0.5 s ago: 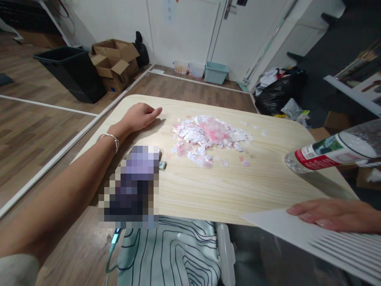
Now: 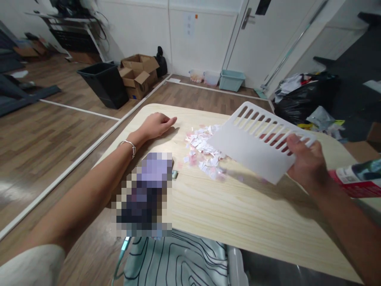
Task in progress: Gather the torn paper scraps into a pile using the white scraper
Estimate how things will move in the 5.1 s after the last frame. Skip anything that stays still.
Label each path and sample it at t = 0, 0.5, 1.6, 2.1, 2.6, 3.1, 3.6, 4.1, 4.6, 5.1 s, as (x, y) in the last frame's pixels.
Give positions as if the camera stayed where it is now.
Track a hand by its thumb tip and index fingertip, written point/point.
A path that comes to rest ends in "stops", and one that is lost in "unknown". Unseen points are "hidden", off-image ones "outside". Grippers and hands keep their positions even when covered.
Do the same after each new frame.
white slotted plastic scraper: (261, 141) (272, 167) (269, 165) (261, 167) (261, 170) (257, 174) (246, 179) (236, 175) (237, 172) (237, 172)
pile of torn white and pink paper scraps: (205, 145) (205, 145) (208, 147) (207, 145) (208, 145) (209, 143) (211, 138) stops
small white paper scrap: hidden hidden hidden hidden (205, 176) (204, 185) (194, 185) stops
right hand: (271, 131)/(270, 144) (278, 150)/(278, 138) (275, 149)/(277, 138) (268, 150)/(270, 139) (267, 152)/(266, 142) (264, 156)/(262, 146) (253, 162)/(245, 148) (250, 163)/(244, 150) stops

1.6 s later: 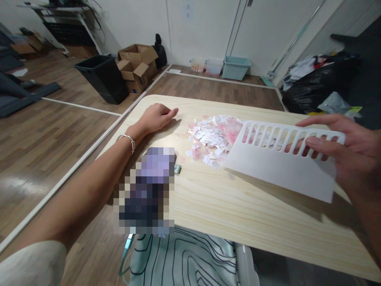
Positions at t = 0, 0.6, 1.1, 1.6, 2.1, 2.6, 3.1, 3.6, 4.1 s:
white slotted plastic scraper: (285, 157) (276, 160) (276, 162) (271, 168) (258, 173) (247, 169) (247, 165) (248, 165) (243, 167)
pile of torn white and pink paper scraps: (215, 138) (214, 137) (215, 137) (217, 135) (219, 128) stops
small white paper scrap: hidden hidden (213, 170) (212, 181) (201, 181) stops
right hand: (293, 139)/(296, 126) (285, 140)/(287, 127) (283, 142)/(282, 132) (280, 147)/(278, 136) (266, 154)/(258, 139) (263, 155)/(257, 141) (260, 156)/(253, 142) (260, 154)/(254, 141) (259, 161)/(249, 148)

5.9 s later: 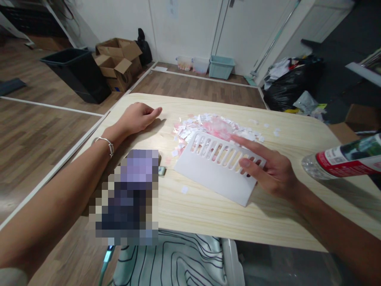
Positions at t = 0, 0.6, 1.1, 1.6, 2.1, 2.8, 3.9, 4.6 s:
white slotted plastic scraper: hidden (218, 170) (214, 174) (211, 174) (224, 186) (242, 178) (271, 177) (272, 186)
small white paper scrap: (185, 189) (185, 189) (185, 189) (185, 189) (185, 214) (185, 222) (226, 216) (226, 216)

